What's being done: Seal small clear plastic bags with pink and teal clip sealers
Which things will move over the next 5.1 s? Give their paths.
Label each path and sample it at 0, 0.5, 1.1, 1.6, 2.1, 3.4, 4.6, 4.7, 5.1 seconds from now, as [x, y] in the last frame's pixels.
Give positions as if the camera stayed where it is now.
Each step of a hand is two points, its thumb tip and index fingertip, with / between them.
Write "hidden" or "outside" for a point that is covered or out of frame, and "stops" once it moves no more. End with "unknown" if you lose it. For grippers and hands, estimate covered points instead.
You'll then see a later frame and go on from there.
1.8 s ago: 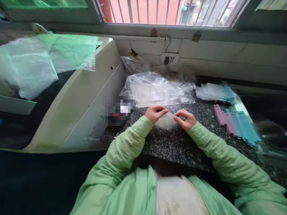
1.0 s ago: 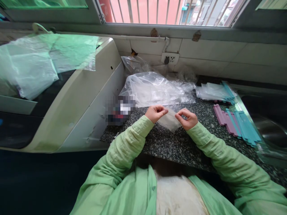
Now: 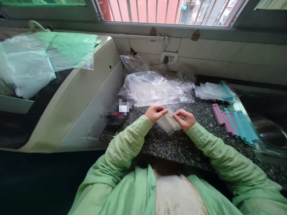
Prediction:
small clear plastic bag: [168, 122] [168, 124] [170, 123] [170, 123] [169, 124] [169, 122] [170, 121] [172, 120] [174, 120]
left hand: [170, 111]/[165, 114] [172, 112]/[166, 114] [171, 113]/[166, 114] [171, 113]/[166, 115] [172, 114]/[166, 115] [171, 110]/[166, 113] [175, 119]/[166, 119] [175, 121]/[166, 122] [176, 121]/[168, 125]
right hand: [173, 115]/[175, 118] [172, 117]/[173, 118] [175, 113]/[176, 116] [174, 114]/[175, 113] [175, 113]/[176, 116] [176, 112]/[176, 115] [176, 111]/[176, 112] [178, 110]/[178, 111] [180, 108]/[180, 109]

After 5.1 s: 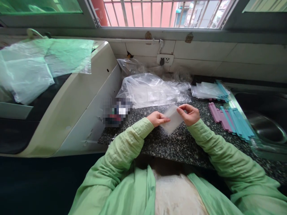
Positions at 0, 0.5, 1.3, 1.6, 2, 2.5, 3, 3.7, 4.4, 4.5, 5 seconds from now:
small clear plastic bag: [171, 119] [171, 119] [169, 118] [168, 118] [168, 117] [167, 118] [166, 119] [165, 121] [163, 122] stops
teal clip sealer: hidden hidden hidden hidden [232, 120] [215, 110] [173, 111] [171, 113] [171, 113] [170, 114] [170, 117]
left hand: [173, 121]/[166, 125] [172, 121]/[169, 118] [172, 117]/[163, 119] [171, 116]/[163, 118] [168, 115]/[164, 117] [171, 116]/[161, 118] [171, 115]/[160, 118] [170, 115]/[167, 116] unknown
right hand: [177, 108]/[177, 109] [175, 110]/[175, 112] [204, 104]/[204, 103] [244, 116]/[244, 117] [232, 122]/[238, 125] [216, 114]/[218, 114] [177, 114]/[177, 112] [175, 117]/[176, 116] [175, 117]/[175, 116] [174, 118]/[175, 117] [173, 121]/[174, 119]

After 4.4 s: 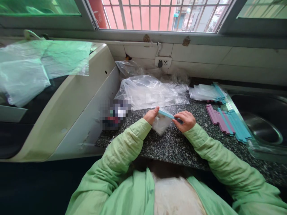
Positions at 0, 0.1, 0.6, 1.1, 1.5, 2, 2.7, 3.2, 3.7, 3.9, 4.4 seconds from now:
teal clip sealer: [169, 115] [169, 116] [169, 119] [169, 119] [169, 119] [169, 119] [169, 119] [170, 119] [172, 117] [173, 116] [179, 116]
right hand: [173, 119]/[173, 118] [173, 120]/[173, 119] [171, 123]/[173, 121] [172, 123]/[173, 121] [172, 123]/[173, 122] [173, 123]/[172, 121] [173, 122]/[173, 121] [173, 122]/[174, 120] [176, 121]/[177, 118] [179, 120]/[179, 117] [186, 117]/[187, 114]

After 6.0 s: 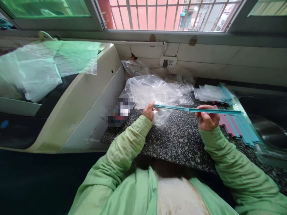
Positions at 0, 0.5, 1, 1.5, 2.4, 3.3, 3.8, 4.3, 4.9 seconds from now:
small clear plastic bag: [161, 117] [162, 118] hidden hidden [167, 120] stops
teal clip sealer: [191, 110] [192, 111] [192, 114] [190, 115] [186, 117] [183, 118] [183, 117] [182, 116] [174, 113]
right hand: [202, 111]/[200, 108] [194, 113]/[194, 109] [186, 114]/[186, 112] [183, 116]/[185, 114] [181, 117]/[183, 114] [180, 119]/[181, 117] [181, 119]/[184, 115] [184, 119]/[185, 116] [183, 120]/[182, 113]

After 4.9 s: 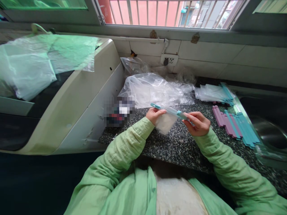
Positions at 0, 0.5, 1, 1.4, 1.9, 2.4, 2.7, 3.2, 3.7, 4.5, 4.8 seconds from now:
small clear plastic bag: [166, 120] [166, 121] [167, 121] [167, 121] [167, 121] [167, 122] [166, 121] [167, 121] [165, 122] [165, 127] [164, 127]
teal clip sealer: [175, 113] [174, 112] [172, 112] [171, 113] [170, 113] [170, 113] [170, 112] [170, 112] [169, 113] [172, 122] [172, 121]
left hand: [168, 110]/[165, 111] [169, 110]/[166, 112] [169, 111]/[167, 112] [170, 112]/[167, 113] [170, 113]/[168, 113] [169, 113]/[168, 113] [169, 113]/[167, 113] [170, 114]/[168, 113] [169, 110]/[165, 114] [172, 116]/[167, 118] [169, 112]/[165, 115]
right hand: [184, 120]/[183, 114] [183, 120]/[183, 115] [183, 120]/[182, 116] [182, 120]/[181, 116] [181, 120]/[179, 115] [180, 120]/[177, 116] [180, 120]/[177, 116] [179, 120]/[177, 116] [178, 120]/[176, 117] [173, 126]/[174, 128] [174, 125]/[175, 128]

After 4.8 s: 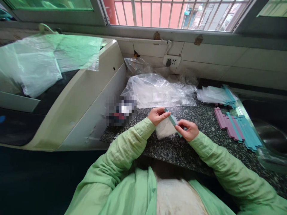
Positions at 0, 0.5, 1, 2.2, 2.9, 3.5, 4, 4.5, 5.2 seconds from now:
small clear plastic bag: [166, 127] [166, 127] [166, 127] [175, 123] [176, 122] [180, 121] [176, 124] [175, 121] [175, 122]
teal clip sealer: [173, 122] [173, 121] [173, 120] [179, 114] [180, 112] [185, 110] [178, 117] [178, 113] [176, 112]
left hand: [171, 113]/[167, 116] [171, 113]/[167, 117] [171, 112]/[167, 116] [176, 119]/[170, 122] [177, 121]/[169, 123] [178, 121]/[169, 125] [175, 119]/[171, 116] [173, 112]/[168, 113] [172, 112]/[168, 112]
right hand: [175, 126]/[177, 129] [176, 125]/[177, 128] [176, 125]/[177, 127] [185, 118]/[185, 120] [186, 117]/[186, 119] [190, 115]/[189, 115] [183, 120]/[182, 119] [183, 119]/[183, 113] [179, 119]/[181, 122]

